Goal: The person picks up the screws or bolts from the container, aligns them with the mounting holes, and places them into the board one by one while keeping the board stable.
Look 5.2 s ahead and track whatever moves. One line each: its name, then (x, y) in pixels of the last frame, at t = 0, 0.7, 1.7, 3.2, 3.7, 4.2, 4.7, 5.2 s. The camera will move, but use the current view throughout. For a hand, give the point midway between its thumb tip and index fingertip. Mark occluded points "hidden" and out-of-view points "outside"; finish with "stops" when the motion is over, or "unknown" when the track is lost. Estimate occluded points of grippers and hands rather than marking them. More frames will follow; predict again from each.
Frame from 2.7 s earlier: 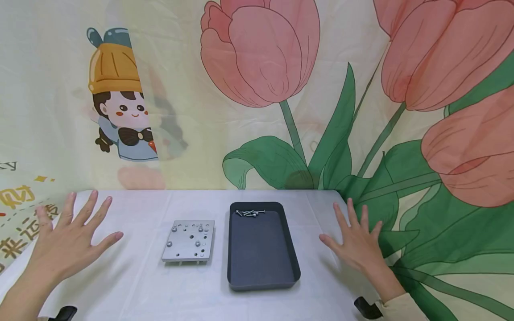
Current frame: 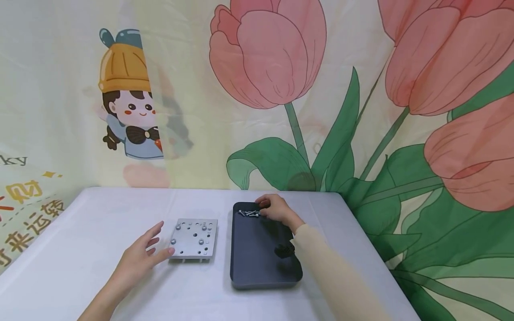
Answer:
large silver bolt: hidden (254, 212) (252, 216) (224, 211) (204, 214) (192, 215) (185, 218) (182, 220)
left hand: (165, 236) (173, 244) stops
right hand: (256, 208) (256, 215) (254, 217) (222, 209) (201, 211) (187, 212) (180, 215) (177, 218)

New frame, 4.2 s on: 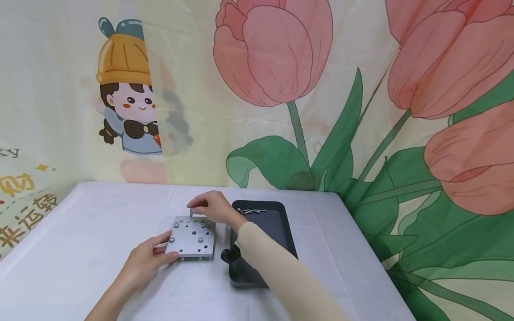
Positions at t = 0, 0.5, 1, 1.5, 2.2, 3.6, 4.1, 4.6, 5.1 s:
large silver bolt: (191, 213) (184, 216) (181, 218) stops
right hand: (187, 210) (180, 213) (176, 216) (176, 219) (193, 209) (258, 208) stops

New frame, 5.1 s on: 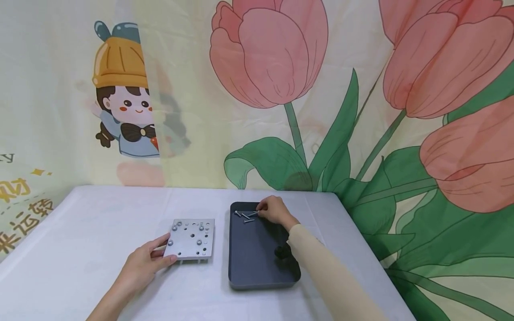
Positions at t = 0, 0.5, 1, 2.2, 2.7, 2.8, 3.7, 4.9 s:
large silver bolt: (254, 213) (252, 212) (245, 209) (209, 210) (198, 215) (197, 216) (194, 222) (194, 224)
right hand: (256, 212) (253, 209) (245, 204) (205, 206) (195, 211) (193, 212) (189, 218) (231, 201)

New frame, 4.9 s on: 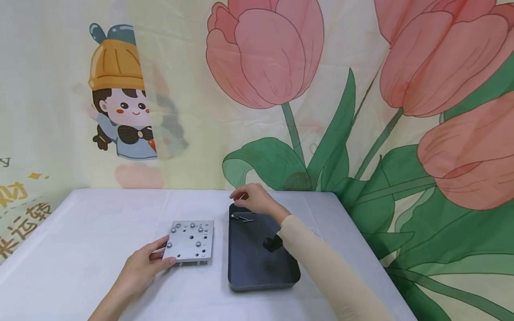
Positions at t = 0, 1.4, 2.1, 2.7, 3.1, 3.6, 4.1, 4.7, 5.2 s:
small silver screw: (243, 218) (243, 218) (245, 220) (244, 216) (243, 216) (231, 213) (220, 215) (210, 218) (206, 221)
right hand: (229, 202) (243, 222) (244, 225) (242, 216) (240, 214) (228, 211) (217, 213) (207, 217) (204, 220)

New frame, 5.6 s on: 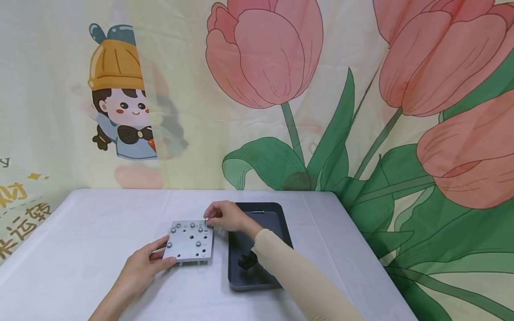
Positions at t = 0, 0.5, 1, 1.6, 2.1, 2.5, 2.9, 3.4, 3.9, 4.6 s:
small silver screw: (244, 226) (244, 226) (244, 226) (244, 226) (244, 226) (242, 222) (242, 222) (241, 219) (238, 217) (226, 215)
right hand: (203, 222) (204, 223) (215, 213) (238, 212) (238, 221) (237, 223) (238, 223) (238, 218) (235, 215) (222, 215)

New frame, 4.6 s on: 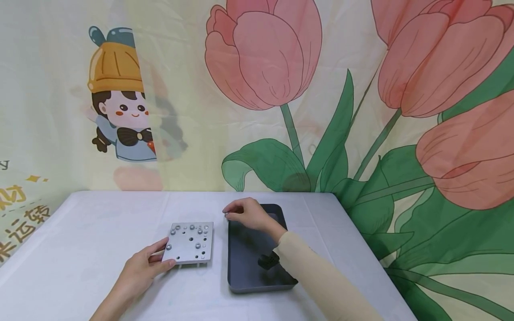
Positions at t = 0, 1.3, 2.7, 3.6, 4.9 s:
small silver screw: (226, 217) (205, 231) stops
right hand: (222, 217) (203, 232) (221, 219) (259, 213) (257, 220)

